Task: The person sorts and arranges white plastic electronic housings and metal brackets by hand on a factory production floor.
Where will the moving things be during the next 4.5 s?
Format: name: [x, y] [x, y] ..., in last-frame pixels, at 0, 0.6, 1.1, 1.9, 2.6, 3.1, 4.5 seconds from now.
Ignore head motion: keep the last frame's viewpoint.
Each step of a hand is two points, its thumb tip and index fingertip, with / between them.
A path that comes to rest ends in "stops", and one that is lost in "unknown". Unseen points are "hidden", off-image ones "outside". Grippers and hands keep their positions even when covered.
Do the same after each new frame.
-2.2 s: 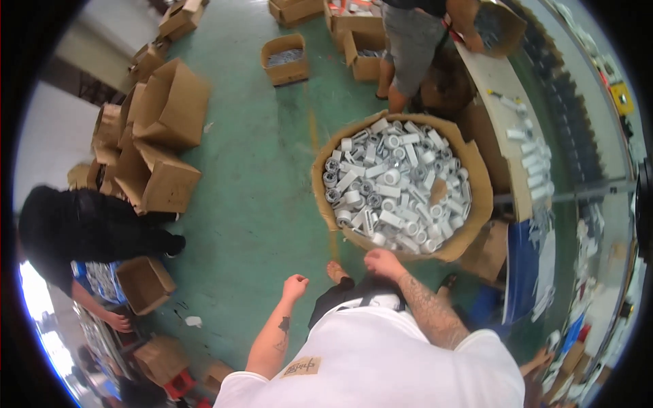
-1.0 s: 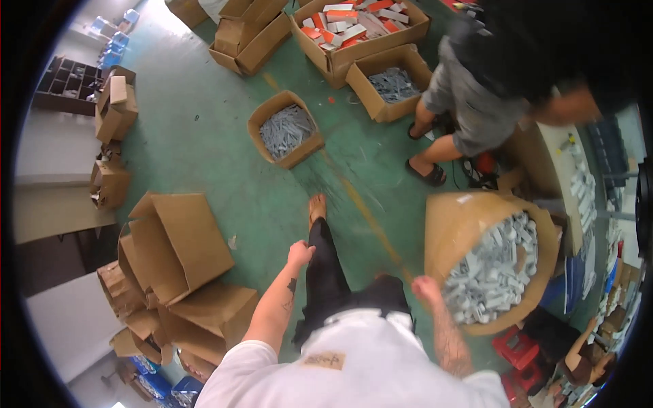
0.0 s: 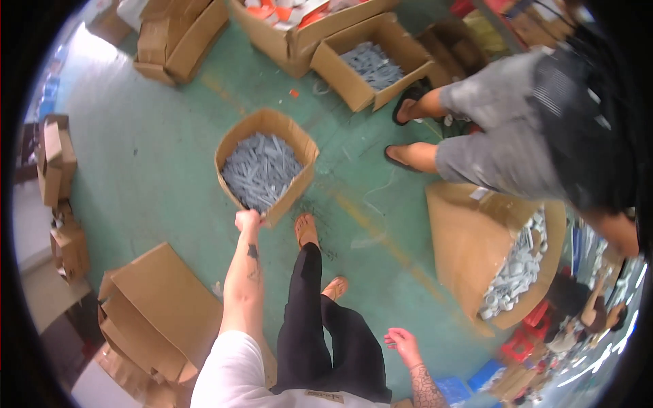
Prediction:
cardboard box of gray strips: [265, 166] [366, 293] [434, 348] [501, 363] [559, 304] [595, 272] [603, 273]
left hand: [258, 212]/[258, 213] [332, 313]/[326, 310] [435, 360]/[431, 356] [506, 357]/[503, 354] [557, 317]/[554, 316] [593, 292]/[590, 290] [597, 279]/[595, 280]
right hand: [394, 332]/[391, 331] [383, 380]/[379, 381] [411, 379]/[404, 381] [482, 383]/[478, 385] [561, 328]/[558, 330] [600, 296]/[599, 296] [604, 296]/[604, 296]

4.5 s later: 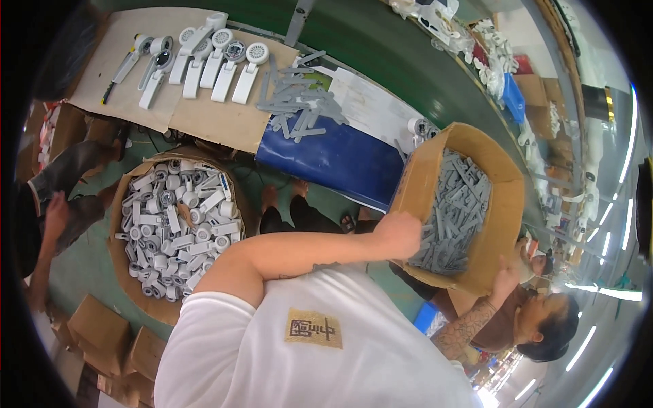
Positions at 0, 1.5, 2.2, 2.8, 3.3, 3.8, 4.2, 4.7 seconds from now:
cardboard box of gray strips: [459, 209] [294, 160] [285, 161] [302, 162] [410, 169] [424, 163] [419, 159] [412, 159]
white handheld fan housing: [417, 130] [417, 130] [431, 150] [455, 167] hidden hidden hidden hidden
white handheld fan housing: [432, 133] [432, 133] [442, 154] [469, 160] hidden hidden hidden hidden
single gray strip: [400, 149] hidden hidden [413, 149] [505, 169] [517, 155] [513, 133] [492, 100]
left hand: [410, 239]/[403, 240] [232, 200]/[235, 184] [236, 205]/[236, 190] [235, 219]/[252, 218] [382, 148]/[385, 157] [396, 121]/[383, 119] [387, 125]/[357, 112] [378, 133]/[351, 123]
right hand: [503, 257]/[506, 253] [387, 150]/[393, 148] [399, 131]/[402, 131] [403, 147]/[396, 148] [494, 166]/[490, 167] [507, 156]/[503, 156] [505, 136]/[501, 136] [486, 107]/[485, 108]

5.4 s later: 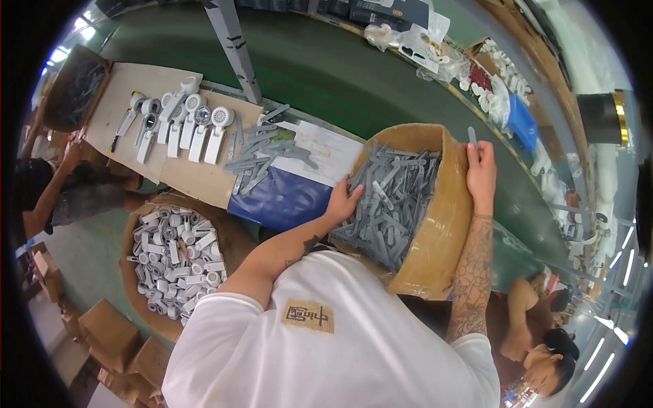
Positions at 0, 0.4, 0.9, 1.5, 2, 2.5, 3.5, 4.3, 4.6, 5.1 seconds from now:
pile of gray strips: [263, 151] [263, 151] [263, 151] [265, 155] [264, 156] [272, 157] [283, 154] [276, 149] [272, 150] [272, 146]
single gray strip: [472, 138] [460, 129] [459, 122] [402, 182] hidden hidden hidden hidden hidden hidden
left hand: [360, 187]/[346, 173] [347, 190]/[336, 178] [328, 231]/[324, 200] [319, 196]/[318, 173] [279, 149]/[277, 124] [285, 166]/[291, 148] [267, 181]/[269, 152] [259, 175]/[256, 147] [259, 180]/[252, 150] [249, 172]/[248, 149]
right hand: [472, 146]/[474, 147] [459, 138]/[463, 140] [457, 130]/[461, 132] [397, 195]/[405, 188] [305, 217]/[307, 213] [310, 160]/[315, 157] [328, 157]/[333, 151] [304, 161]/[308, 152] [297, 166]/[308, 152] [278, 176]/[290, 153]

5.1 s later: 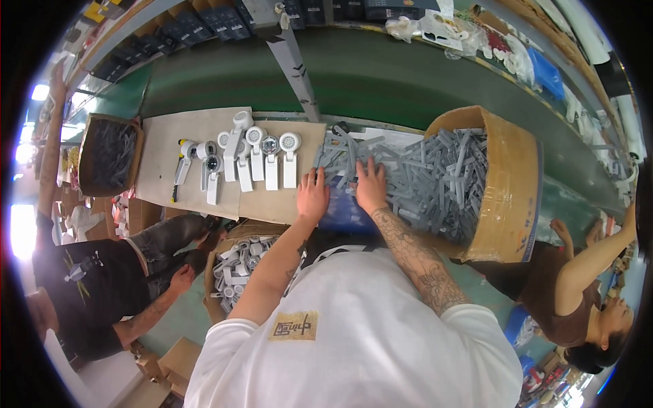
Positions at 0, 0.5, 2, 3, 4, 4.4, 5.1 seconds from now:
pile of gray strips: [342, 158] [341, 159] [346, 166] [344, 163] [353, 167] [362, 171] [350, 169]
left hand: [327, 187]/[320, 167] [323, 184]/[311, 166] [348, 143]/[344, 119] [341, 181]/[337, 164] [354, 195]/[355, 168] [380, 204]/[383, 177] [373, 201]/[381, 194]
right hand: [355, 184]/[361, 161] [356, 182]/[366, 157] [385, 200]/[393, 183] [360, 195]/[366, 174] [393, 191]/[406, 174] [401, 199]/[408, 185] [387, 233]/[401, 223]

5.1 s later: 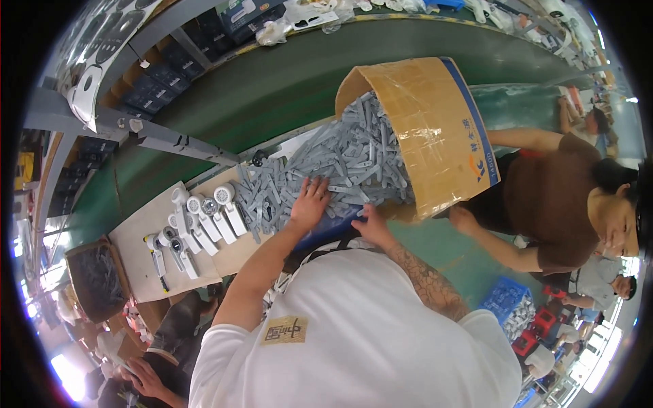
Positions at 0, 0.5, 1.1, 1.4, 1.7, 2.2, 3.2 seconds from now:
cardboard box of gray strips: [420, 138] [420, 138] [420, 138] [420, 138] [420, 138] [420, 138] [403, 139]
pile of gray strips: [286, 189] [283, 191] [290, 191] [283, 190] [278, 187] [285, 176] [267, 192]
left hand: [323, 204]/[327, 194] [312, 199]/[317, 188] [338, 150]/[332, 132] [325, 167]/[324, 153] [308, 180]/[307, 168] [308, 191]/[301, 173] [389, 168]/[385, 166]
right hand: [352, 225]/[361, 208] [329, 211]/[336, 186] [328, 193]/[344, 184] [317, 198]/[333, 181] [302, 201]/[309, 185] [330, 218]/[331, 197] [452, 127]/[447, 122]

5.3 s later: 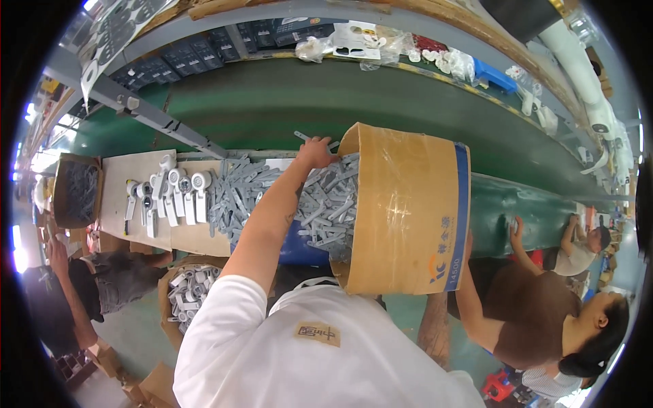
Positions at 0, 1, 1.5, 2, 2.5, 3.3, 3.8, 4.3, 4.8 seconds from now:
cardboard box of gray strips: [400, 209] [405, 216] [393, 196] [397, 195] [398, 188] [405, 207] [411, 210] [419, 208] [431, 218]
pile of gray strips: [245, 194] [258, 192] [292, 236] [292, 236] [292, 236] [256, 206] [268, 221] stops
left hand: [336, 159]/[328, 138] [317, 166]/[324, 158] [324, 138]/[325, 132] [351, 154]/[340, 145] [341, 170]/[331, 167] [330, 191]/[329, 174] [345, 156]/[339, 140] [372, 144]/[365, 142] [396, 145]/[387, 143]
right hand: [429, 250]/[429, 243] [340, 285]/[339, 285] [319, 265]/[334, 262] [325, 258]/[342, 260] [324, 257]/[343, 257] [327, 263]/[343, 260] [340, 265]/[344, 266] [363, 276]/[360, 269] [393, 299]/[383, 290]

